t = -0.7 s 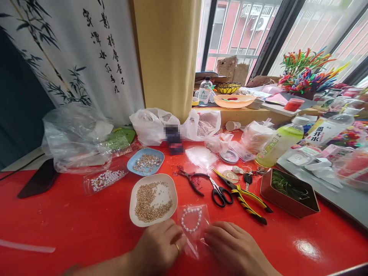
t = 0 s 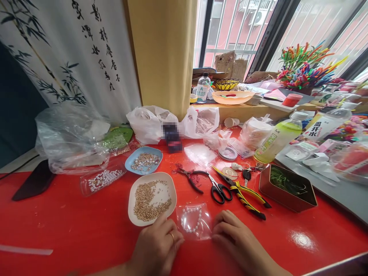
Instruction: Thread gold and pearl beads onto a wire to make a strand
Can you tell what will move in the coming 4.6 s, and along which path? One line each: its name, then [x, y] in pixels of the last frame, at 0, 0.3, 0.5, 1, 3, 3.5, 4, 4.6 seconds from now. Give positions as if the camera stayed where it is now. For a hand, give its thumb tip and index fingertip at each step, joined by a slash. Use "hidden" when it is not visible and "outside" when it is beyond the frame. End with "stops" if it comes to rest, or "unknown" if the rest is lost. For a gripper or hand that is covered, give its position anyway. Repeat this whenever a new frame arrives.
pearl bracelet in small clear pouch: [194, 221] [194, 221] [194, 226] [196, 228] [208, 136] hidden hidden hidden
large crumpled clear plastic bag: [72, 139] [72, 139] [72, 139] [72, 139] [72, 139] [72, 139] [70, 122] [69, 119]
small clear packet of beads: [112, 144] [112, 144] [112, 144] [112, 144] [112, 144] [112, 144] [112, 144] [102, 144]
left hand: [179, 235]/[182, 242] [179, 241]/[180, 245] [181, 244]/[181, 242] [182, 254]/[187, 241] unknown
right hand: [215, 232]/[216, 242] [215, 230]/[217, 240] [219, 242]/[215, 246] [221, 242]/[214, 243] [215, 131]/[214, 133] [196, 119]/[197, 115] [191, 101]/[192, 94] [102, 151]/[98, 144]

